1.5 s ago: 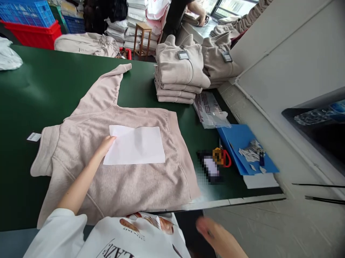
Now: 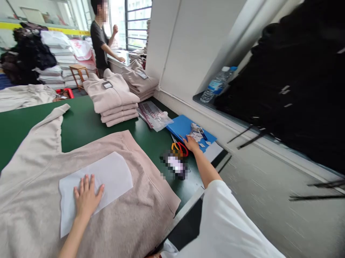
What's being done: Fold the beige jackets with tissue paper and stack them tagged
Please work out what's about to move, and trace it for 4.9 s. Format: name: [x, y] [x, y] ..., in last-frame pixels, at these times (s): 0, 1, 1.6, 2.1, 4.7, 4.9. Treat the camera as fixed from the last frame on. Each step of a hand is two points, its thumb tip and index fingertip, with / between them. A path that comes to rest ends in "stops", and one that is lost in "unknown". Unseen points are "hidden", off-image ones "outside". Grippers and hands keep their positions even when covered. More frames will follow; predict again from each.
beige jacket with hang tag: [89, 201] [89, 201] [89, 201] [71, 229] [100, 243] [101, 238]
small white desiccant packet: hidden [153, 150] [100, 186] stops
left hand: [101, 185]/[92, 175] [104, 189]/[93, 178] [106, 187]/[92, 176] [129, 170]/[124, 159] outside outside
right hand: [185, 139]/[187, 136] [154, 151]/[152, 148] [113, 146]/[112, 137] [119, 139]/[117, 136] [141, 158]/[144, 158] [139, 161]/[143, 165]

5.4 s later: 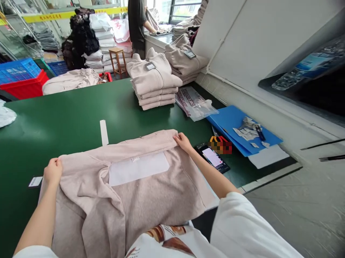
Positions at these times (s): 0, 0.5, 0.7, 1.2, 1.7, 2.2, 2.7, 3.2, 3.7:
beige jacket with hang tag: [129, 192] [124, 187] [126, 180] [130, 173] [129, 178] [130, 189] [136, 188] [143, 187] [146, 188]
left hand: [58, 158]/[58, 160] [139, 158]/[138, 152] [158, 152]/[158, 145] [171, 141]/[173, 135] [173, 147]/[172, 140] [114, 164]/[117, 158] [104, 167]/[110, 165] [80, 207]/[80, 210] outside/[89, 255]

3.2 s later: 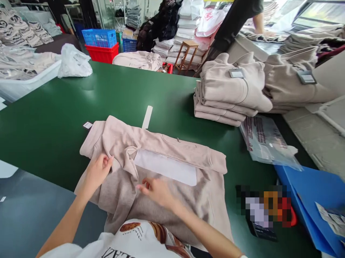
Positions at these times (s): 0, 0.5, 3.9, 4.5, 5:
beige jacket with hang tag: [156, 179] [159, 188] [150, 174] [149, 172] [144, 170]
left hand: [114, 160]/[112, 162] [97, 200]/[103, 195] [108, 128]/[111, 129] [124, 131]/[120, 131] [119, 124]/[118, 123]
right hand: [140, 183]/[144, 183] [131, 182]/[128, 179] [234, 177]/[228, 173] [233, 163]/[237, 163] [219, 169]/[242, 175]

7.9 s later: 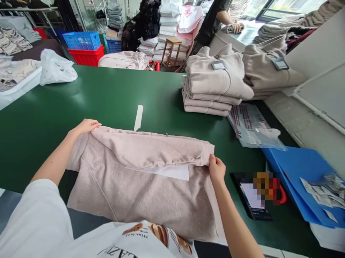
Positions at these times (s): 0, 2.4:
beige jacket with hang tag: [148, 178] [155, 181]
right hand: [211, 153]/[209, 162] [184, 182]/[185, 175]

